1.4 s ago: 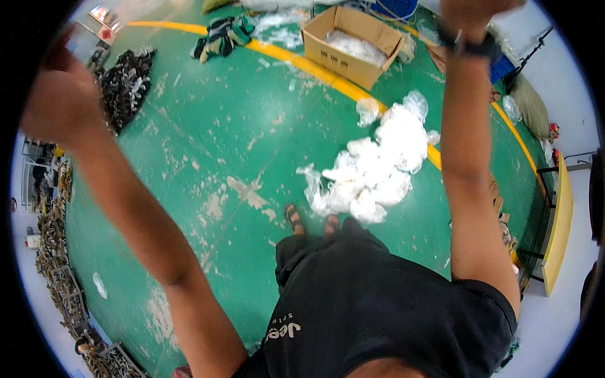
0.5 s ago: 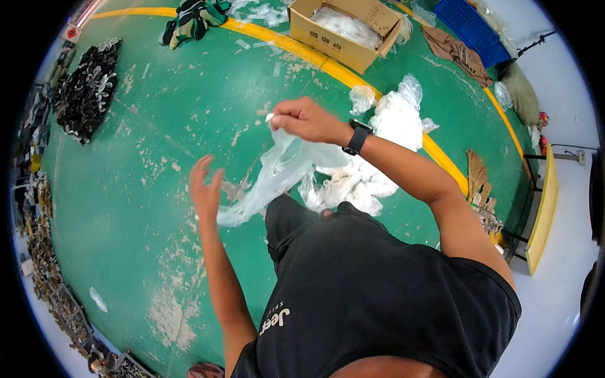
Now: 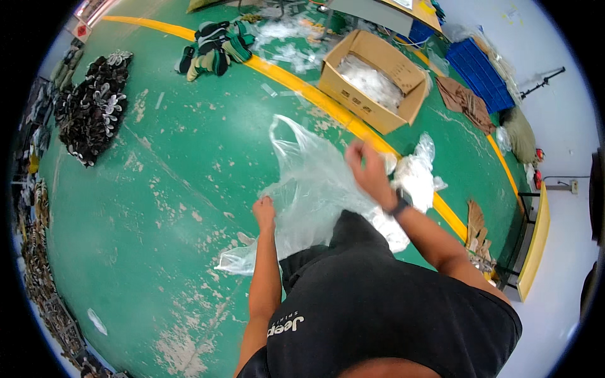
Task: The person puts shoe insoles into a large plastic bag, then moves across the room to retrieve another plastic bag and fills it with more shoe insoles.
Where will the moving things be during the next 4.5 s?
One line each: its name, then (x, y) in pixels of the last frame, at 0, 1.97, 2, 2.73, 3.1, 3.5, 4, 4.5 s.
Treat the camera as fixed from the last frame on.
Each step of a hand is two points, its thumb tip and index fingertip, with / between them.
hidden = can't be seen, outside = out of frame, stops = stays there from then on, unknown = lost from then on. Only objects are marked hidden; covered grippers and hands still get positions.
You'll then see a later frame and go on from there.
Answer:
large clear plastic bag: (302, 194) (142, 82) (144, 84) (172, 96) (169, 85) (169, 74) (180, 81) (176, 85)
green and gray insole bundle: hidden (168, 40) (168, 40) (185, 61) (179, 52) (184, 61) (175, 79) (172, 76)
left hand: (270, 197)/(274, 203) (144, 102)/(142, 103) (148, 104)/(147, 104) (158, 107)/(164, 106) (162, 93)/(166, 94) (164, 83)/(170, 82) (172, 89)/(176, 89) (172, 90)/(170, 95)
right hand: (339, 165)/(345, 162) (153, 65)/(154, 63) (157, 66)/(158, 65) (194, 58)/(181, 59) (187, 52)/(181, 47) (190, 64)/(190, 71) (168, 82)/(167, 83) (216, 45)/(218, 38)

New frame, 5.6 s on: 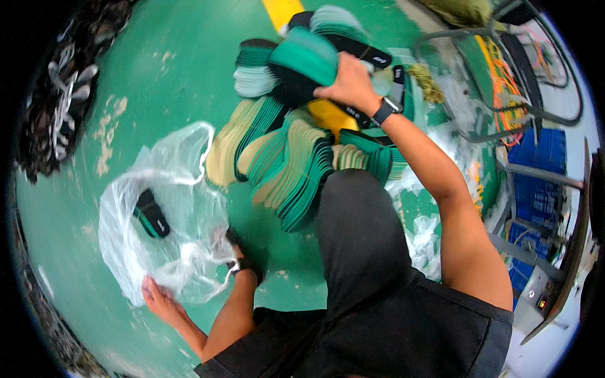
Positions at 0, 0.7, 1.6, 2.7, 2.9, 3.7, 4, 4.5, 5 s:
large clear plastic bag: (163, 219) (150, 239) (163, 225) (156, 255) (150, 244) (162, 235) (167, 231) (159, 234) (159, 234)
green and gray insole bundle: (312, 74) (197, 228) (133, 245) stops
tan and green insole bundle: (241, 137) (241, 137) (242, 149) (190, 155) (180, 282) (153, 253) stops
green, tan and black insole bundle: (295, 175) (295, 175) (295, 175) (295, 175) (295, 175) (295, 175) (295, 175) (295, 175) (292, 207)
left hand: (150, 278)/(148, 272) (158, 286)/(157, 276) (166, 285)/(151, 283) (143, 288)/(145, 277) (141, 296)/(143, 285) (148, 301)/(146, 298) (156, 301)/(146, 309) (222, 289)/(208, 269) (243, 293)/(240, 283)
right hand: (322, 92)/(342, 68) (167, 232)/(184, 220) (275, 125)/(232, 125) (232, 167)/(217, 107) (229, 268)/(188, 231) (300, 101)/(297, 73) (322, 96)/(335, 63) (331, 179)/(282, 160) (324, 191)/(292, 182)

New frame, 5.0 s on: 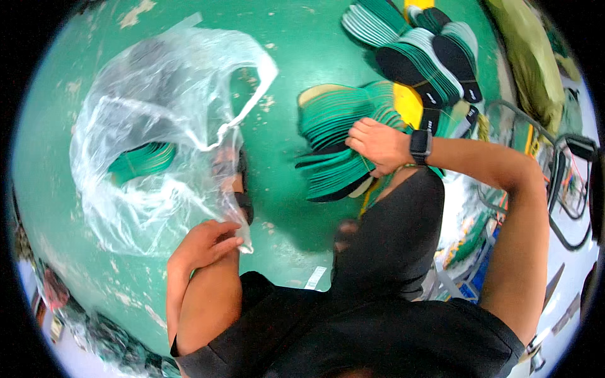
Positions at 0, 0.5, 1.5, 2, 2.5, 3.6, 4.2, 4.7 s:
green, tan and black insole bundle: (340, 168) (320, 145) (298, 47) (286, 46) outside (391, 93) (339, 119) (291, 124)
left hand: (234, 245)/(232, 230) (222, 201)/(220, 187) (185, 189)/(181, 172) (186, 167)/(176, 139) (175, 166)/(157, 140) (290, 129)/(292, 98) (261, 135)/(262, 131) (257, 122)/(237, 96)
right hand: (374, 168)/(349, 142) (351, 159)/(330, 107) (313, 73)/(317, 21) (291, 70)/(303, 23) (307, 29)/outside (355, 57)/(319, 73) (314, 102)/(297, 116) (278, 128)/(291, 117)

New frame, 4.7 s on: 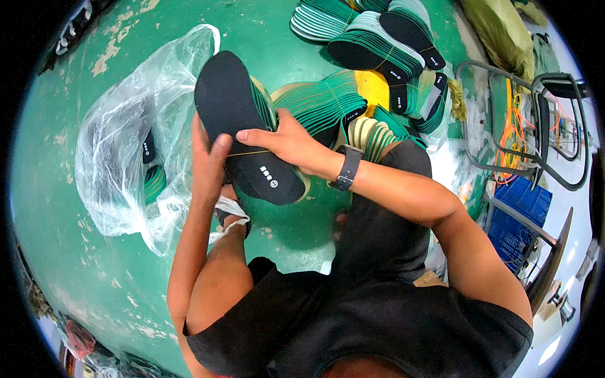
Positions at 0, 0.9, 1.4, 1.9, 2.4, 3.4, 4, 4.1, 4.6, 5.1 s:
large clear plastic bag: (140, 146) (140, 146) (140, 146) (140, 146) (140, 146) (129, 166) (161, 130) stops
green, tan and black insole bundle: (248, 128) (227, 98) (227, 84) (249, 76) (263, 40) (119, 156) (129, 146) stops
green, tan and black insole bundle: (321, 104) (321, 104) (321, 104) (321, 104) (321, 104) (321, 104) (301, 123) (311, 122) (305, 96) (287, 104)
left hand: (229, 134)/(209, 116) (245, 158)/(218, 109) (239, 135)/(186, 100) (256, 153)/(219, 92) (148, 160)/(122, 126) (73, 211)/(59, 191) (164, 190)/(160, 173) (186, 181)/(188, 167) (213, 162)/(218, 154) (217, 171)/(221, 161)
right hand: (244, 134)/(258, 124) (239, 126)/(255, 91) (242, 83)/(262, 76) (242, 91)/(262, 61) (254, 55)/(281, 18) (121, 149)/(126, 126) (332, 121)/(300, 78) (334, 122)/(304, 81) (331, 113)/(320, 74) (308, 121)/(293, 77)

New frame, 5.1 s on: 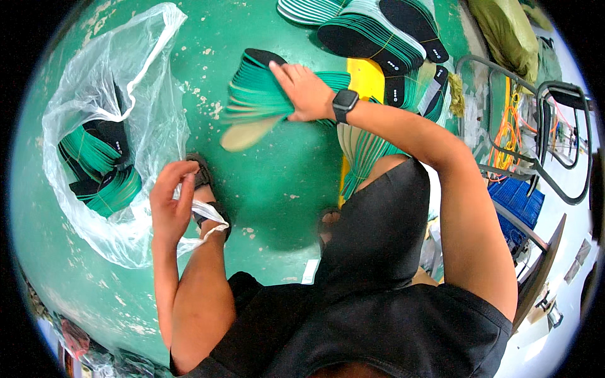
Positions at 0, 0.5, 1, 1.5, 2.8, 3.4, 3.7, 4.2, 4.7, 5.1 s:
large clear plastic bag: (118, 137) (118, 137) (113, 187) (114, 179) (112, 156) (104, 179) (77, 208) (71, 153) (93, 135) (101, 124)
green, tan and black insole bundle: (269, 94) (277, 74) (216, 146) (90, 200) stops
green, tan and black insole bundle: (361, 153) (361, 153) (361, 153) (361, 153) (319, 149) (298, 111) (206, 123) (75, 143) (77, 136) (77, 136)
left hand: (187, 177)/(191, 166) (126, 224)/(111, 216) (104, 258)/(101, 256) (85, 280)/(86, 260) (90, 266)/(90, 252) (65, 277)/(69, 259) (55, 290)/(54, 265) (43, 283)/(44, 254) (42, 262)/(47, 240) (51, 275)/(56, 254)
right hand: (294, 114)/(278, 64) (287, 90)/(303, 36) (227, 158)/(217, 93) (207, 140)/(191, 102) (325, 172)/(351, 146) (302, 131)/(320, 92) (240, 151)/(226, 70) (49, 137)/(53, 105) (374, 47)/(392, 26) (416, 18)/(441, 16)

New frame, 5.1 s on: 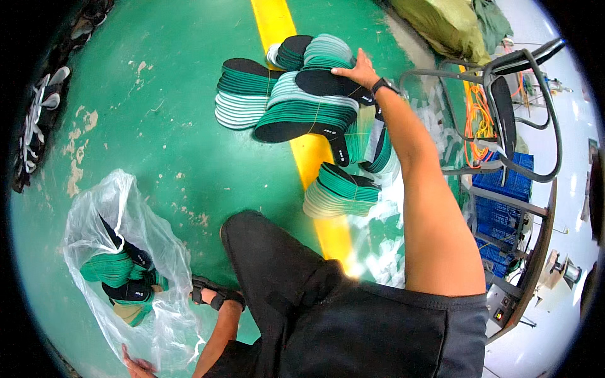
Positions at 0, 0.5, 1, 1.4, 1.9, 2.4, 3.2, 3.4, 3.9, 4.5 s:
large clear plastic bag: (130, 269) (125, 278) (134, 295) (118, 298) (120, 280) (121, 280) (124, 305) (126, 307) (126, 292) (130, 276)
green and gray insole bundle: (333, 68) (318, 82) (217, 180) (154, 300) (109, 298) stops
green and gray insole bundle: (302, 112) (302, 112) (302, 112) (302, 112) (302, 112) (288, 122) (149, 267) (169, 336) (127, 324) (127, 324)
left hand: (126, 363)/(123, 349) (128, 360)/(115, 353) (128, 359)/(123, 353) (120, 367)/(116, 353) (109, 361)/(106, 349) (123, 363)/(110, 355) (154, 362)/(155, 362) (144, 372)/(142, 372) outside/(128, 376) outside/(130, 374)
right hand: (333, 71)/(359, 49) (332, 96)/(338, 60) (222, 189)/(223, 152) (166, 313)/(145, 272) (204, 183)/(196, 148) (310, 138)/(312, 96) (187, 281)/(164, 226) (164, 346)/(174, 322) (153, 294)/(129, 268) (251, 94)/(267, 65)

